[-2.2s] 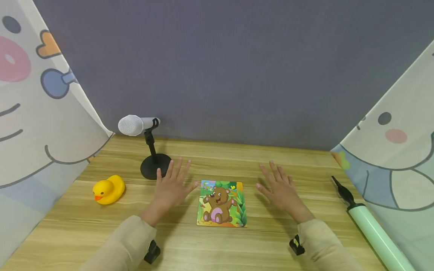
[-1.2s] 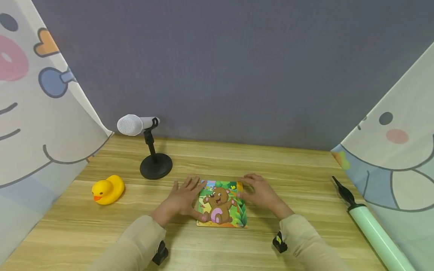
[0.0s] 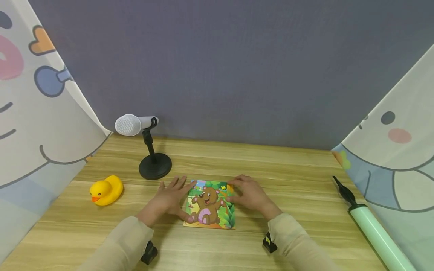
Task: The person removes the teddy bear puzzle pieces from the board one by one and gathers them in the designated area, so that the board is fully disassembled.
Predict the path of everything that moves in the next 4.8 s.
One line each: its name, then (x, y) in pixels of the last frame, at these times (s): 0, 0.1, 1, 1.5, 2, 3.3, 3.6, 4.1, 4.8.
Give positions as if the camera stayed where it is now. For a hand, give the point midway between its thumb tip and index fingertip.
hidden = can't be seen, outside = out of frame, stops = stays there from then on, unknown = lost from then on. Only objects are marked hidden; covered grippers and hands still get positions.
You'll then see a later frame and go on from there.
puzzle piece with yellow flower: (224, 189) (224, 189) (224, 189) (224, 189) (224, 189) (225, 189) (226, 189) (231, 187) (251, 188)
right hand: (227, 195) (226, 195) (225, 196) (226, 195) (224, 193) (228, 193) (227, 194) (234, 190) (255, 190)

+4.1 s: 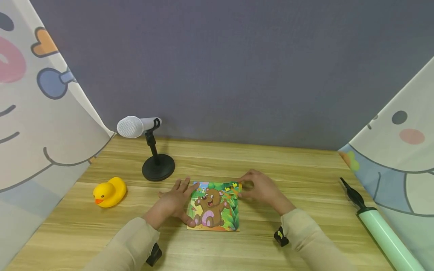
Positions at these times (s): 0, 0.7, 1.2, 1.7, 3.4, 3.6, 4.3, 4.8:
puzzle piece with yellow flower: (235, 189) (256, 190) (259, 191) stops
right hand: (238, 192) (259, 192) (263, 193) (263, 192) (230, 213) stops

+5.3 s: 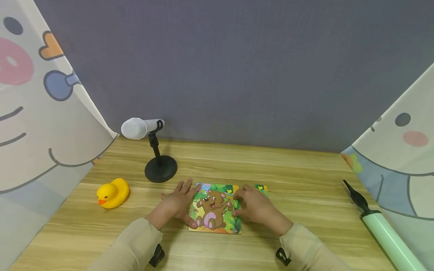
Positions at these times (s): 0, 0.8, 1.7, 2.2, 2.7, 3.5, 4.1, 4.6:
puzzle piece with bear paw: (231, 204) (231, 202) (256, 193) (275, 192) (280, 194) stops
right hand: (233, 213) (232, 208) (260, 197) (279, 198) (285, 199) (284, 198) (270, 199) (249, 207)

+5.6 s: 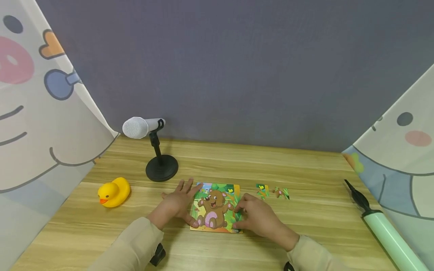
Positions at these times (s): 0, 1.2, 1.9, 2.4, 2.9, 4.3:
puzzle piece with green leaves: (231, 222) (232, 221) (232, 218) (232, 212) (233, 209) (279, 198)
right hand: (234, 227) (235, 226) (232, 222) (232, 219) (233, 217) (279, 202)

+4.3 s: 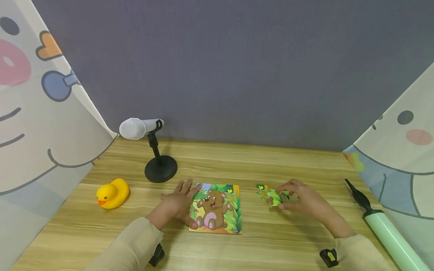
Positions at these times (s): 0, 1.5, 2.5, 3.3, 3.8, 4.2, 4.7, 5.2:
puzzle piece with green leaves: (278, 198) (302, 194) stops
right hand: (279, 203) (308, 200) (292, 195) (250, 194) (230, 197) (224, 200) (223, 203) (220, 198)

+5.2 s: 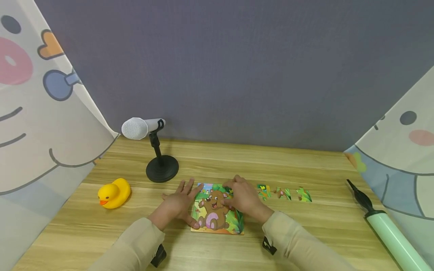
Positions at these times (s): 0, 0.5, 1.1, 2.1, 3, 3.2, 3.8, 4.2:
puzzle piece with bear head: (219, 193) (219, 193) (220, 192) (223, 191) (256, 200) (262, 205) (267, 211) (268, 211)
right hand: (222, 198) (221, 199) (225, 198) (226, 193) (259, 205) (266, 210) (271, 217) (271, 216)

